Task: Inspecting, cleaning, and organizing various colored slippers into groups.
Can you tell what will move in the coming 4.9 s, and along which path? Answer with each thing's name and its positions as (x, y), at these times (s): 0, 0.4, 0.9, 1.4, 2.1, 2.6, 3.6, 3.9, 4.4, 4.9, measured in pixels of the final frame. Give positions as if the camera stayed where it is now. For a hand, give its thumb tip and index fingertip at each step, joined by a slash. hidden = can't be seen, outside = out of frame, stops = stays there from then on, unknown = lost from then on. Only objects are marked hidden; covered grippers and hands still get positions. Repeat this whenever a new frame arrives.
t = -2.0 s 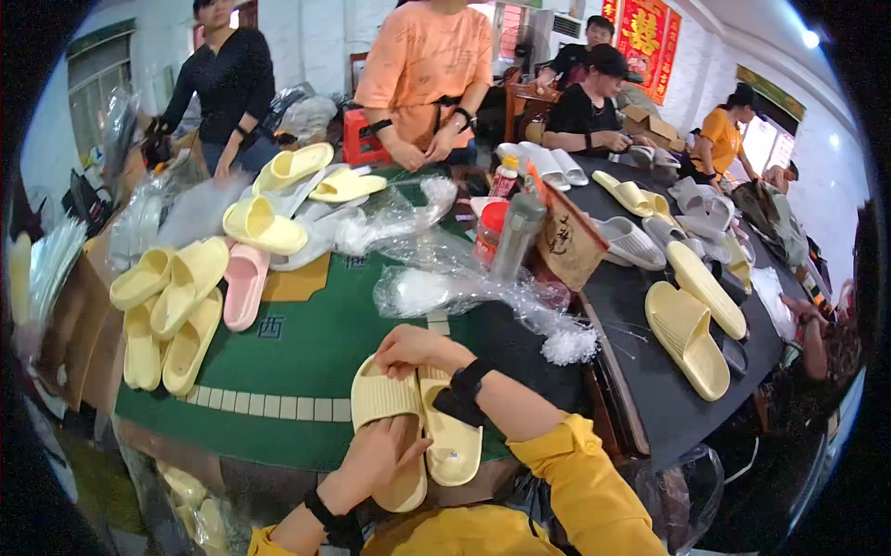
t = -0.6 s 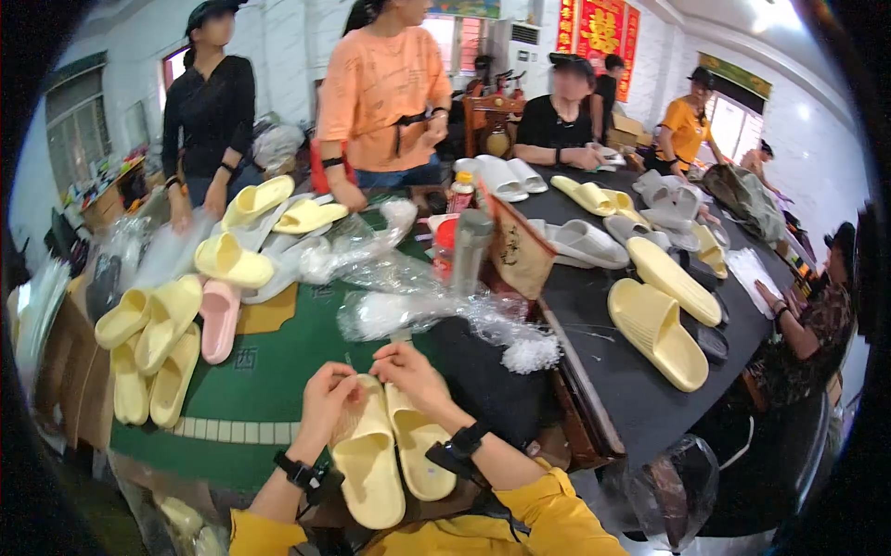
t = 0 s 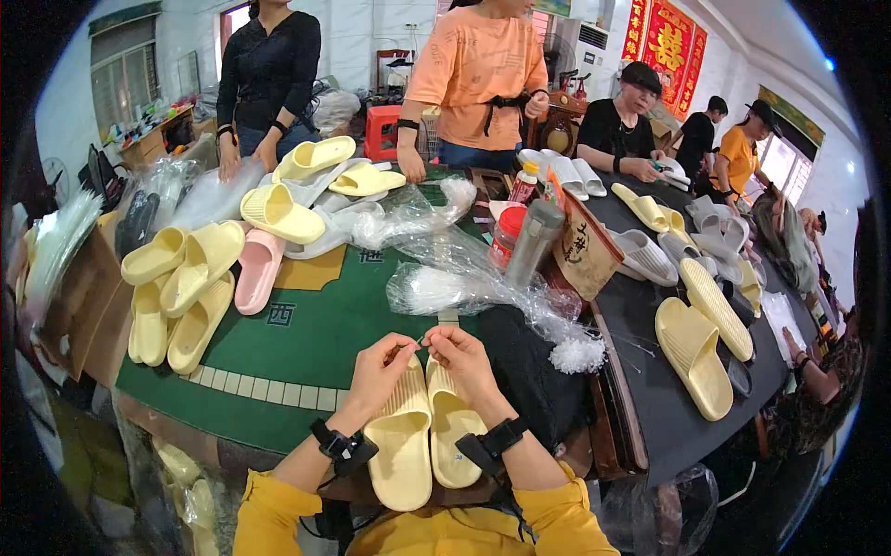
yellow slipper: (398, 438) (398, 438) (398, 438) (398, 438) (398, 438) (398, 438) (394, 405) (310, 374) (209, 362) (211, 389)
yellow slipper: (454, 428) (454, 428) (454, 428) (454, 428) (454, 428) (454, 428) (461, 413) (367, 395) (255, 372) (266, 380)
yellow slipper: (716, 307) (716, 307) (716, 307) (716, 307) (716, 307) (716, 307) (716, 307) (725, 304) (799, 357) (555, 390)
yellow slipper: (693, 357) (693, 357) (693, 357) (693, 357) (693, 357) (693, 357) (693, 357) (698, 339) (758, 367) (471, 404)
left hand: (411, 349)/(413, 349) (416, 348)/(417, 350) (417, 351)/(417, 351) (414, 351)/(415, 351) (407, 350)/(405, 352) (400, 348)/(399, 351) (428, 471)/(438, 429) (330, 429)/(327, 396) (226, 411)/(222, 377) (272, 420)/(239, 394)
right hand: (432, 337)/(427, 334) (431, 338)/(423, 338) (431, 337)/(424, 337) (429, 338)/(423, 338) (414, 347)/(414, 346) (404, 346)/(409, 346) (705, 341)/(718, 303) (716, 329)/(713, 297) (813, 337)/(801, 316) (581, 371)/(540, 349)

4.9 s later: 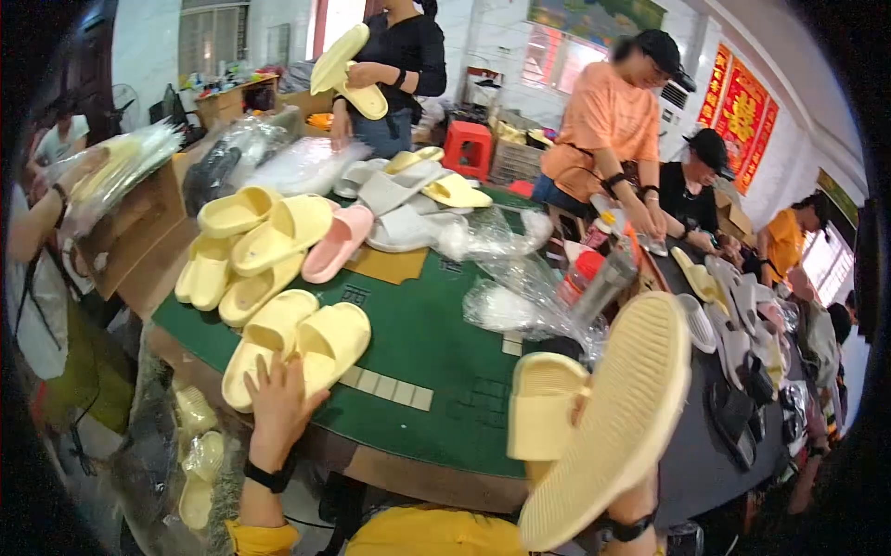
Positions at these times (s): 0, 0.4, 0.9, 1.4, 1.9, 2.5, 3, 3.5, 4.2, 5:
yellow slipper: (613, 417) (487, 406) (425, 420) (411, 421) (405, 416) (411, 402) (411, 402) (411, 402) (411, 402) (391, 385)
yellow slipper: (547, 414) (448, 410) (473, 407) (468, 414) (475, 428) (468, 425) (468, 425) (468, 425) (468, 425) (472, 418)
black slipper: (732, 423) (732, 423) (732, 423) (732, 423) (732, 423) (732, 423) (723, 422) (706, 461) (707, 447) (719, 456)
black slipper: (753, 381) (753, 381) (753, 381) (753, 381) (753, 381) (753, 381) (753, 381) (739, 419) (726, 413) (718, 420)
left hand: (320, 393)/(293, 360) (321, 404)/(302, 361) (317, 401)/(300, 367) (376, 426)/(371, 382) (370, 413)/(369, 377) (412, 460)/(424, 432) (430, 464)/(441, 427) (434, 462)/(445, 427) (428, 453)/(434, 414) (431, 458)/(437, 415)
right hand: (637, 405)/(604, 380) (513, 390)/(504, 373) (454, 445)/(455, 407) (489, 428)/(500, 399) (487, 447)/(508, 417) (721, 436)/(721, 423) (732, 425)/(730, 424) (718, 479)/(722, 465) (723, 444)/(732, 427) (731, 471)/(740, 458)

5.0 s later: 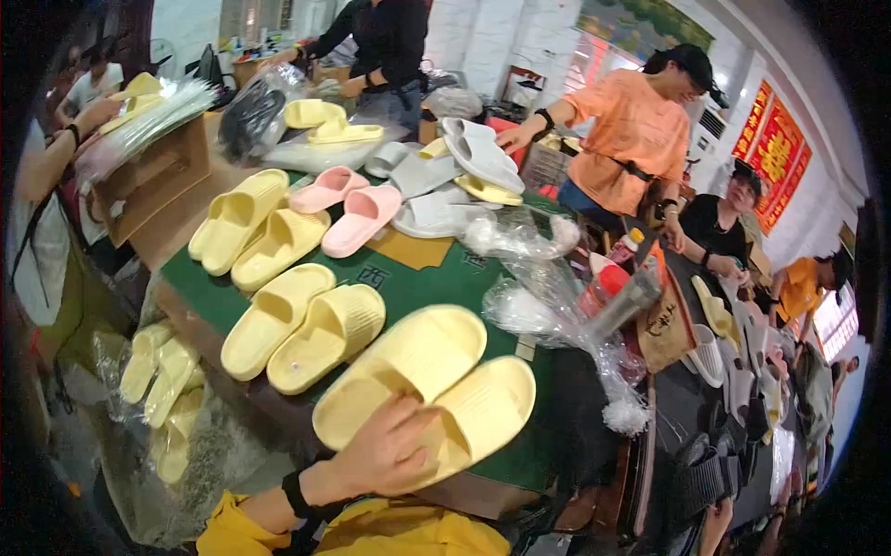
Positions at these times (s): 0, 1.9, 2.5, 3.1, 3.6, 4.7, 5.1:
yellow slipper: (397, 373) (268, 259) stops
yellow slipper: (473, 417) (295, 281) stops
black slipper: (703, 489) (343, 234) stops
black slipper: (707, 453) (384, 218) stops
black slipper: (744, 434) (744, 434) (744, 434) (713, 457) (708, 481) (720, 475) (720, 475)
light gray slipper: (743, 378) (743, 378) (743, 378) (743, 378) (743, 378) (734, 360) (758, 336)
light gray slipper: hidden hidden hidden hidden hidden (727, 352) (766, 303)
left hand: (425, 452)/(438, 410) (369, 424)/(376, 399) (360, 412)/(368, 392) stops
right hand: (712, 506)/(722, 494) (404, 336)/(400, 286) (720, 455)/(720, 445) (711, 463)/(719, 456) (707, 494)/(719, 481) (732, 392)/(739, 377) (756, 362)/(769, 355)

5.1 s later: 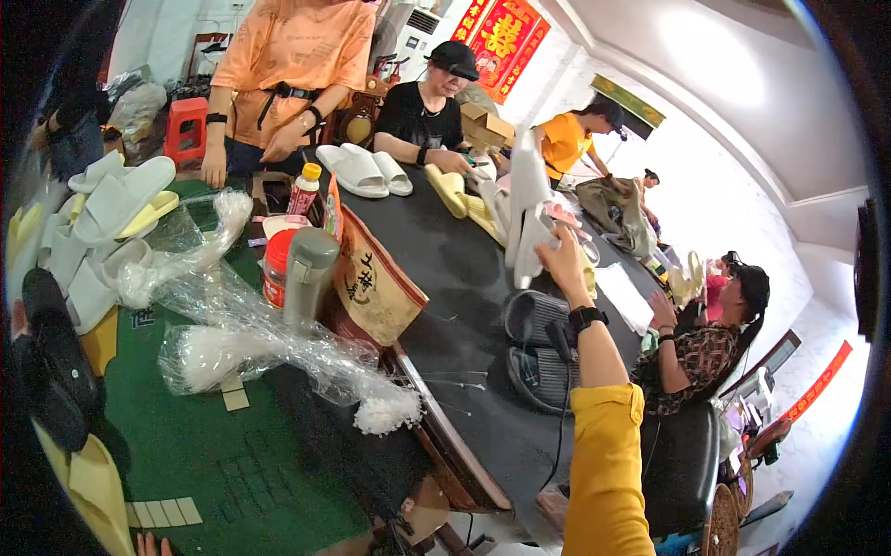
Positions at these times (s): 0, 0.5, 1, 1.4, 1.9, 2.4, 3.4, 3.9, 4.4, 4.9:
light gray slipper: (529, 229) (540, 400) (224, 540) outside outside outside (222, 555) (218, 534) (204, 529) (204, 529)
light gray slipper: (523, 181) (549, 288) (201, 477) (177, 496) (220, 484) (277, 511) (282, 519) stops
thin clear plastic tie: hidden hidden hidden hidden hidden hidden (454, 401) (457, 374) (458, 371) (452, 376)
right hand: (539, 246)/(553, 232) (545, 396)/(555, 379) outside/(209, 552) (219, 512)/(199, 476) (219, 496)/(204, 439) (273, 489)/(230, 455) (439, 494)/(425, 471) (483, 369)/(479, 362) (479, 358)/(482, 352) (472, 356)/(474, 352)

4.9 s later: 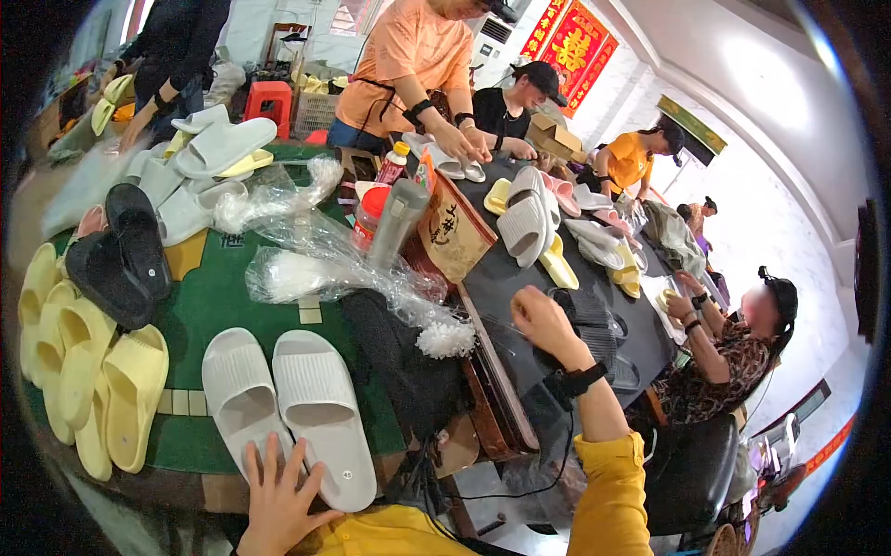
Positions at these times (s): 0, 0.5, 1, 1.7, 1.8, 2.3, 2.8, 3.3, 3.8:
thin clear plastic tie: (498, 322) (545, 318) (549, 334) (549, 348) (557, 355) hidden hidden hidden hidden
left hand: (338, 517)/(315, 473) (345, 517)/(313, 474) (326, 513)/(311, 469) (467, 342)/(484, 324) (467, 336)/(478, 327) (442, 310)/(446, 306) (445, 339)/(468, 317) (379, 547)/(399, 515) (283, 520)/(291, 505)
right hand: (517, 309)/(519, 306) (595, 306)/(597, 306) (600, 331)/(599, 331) (599, 366)/(600, 364) (609, 374)/(610, 373) (695, 409)/(692, 409) (708, 410)/(704, 412) (527, 489)/(542, 492) (449, 521)/(429, 509)

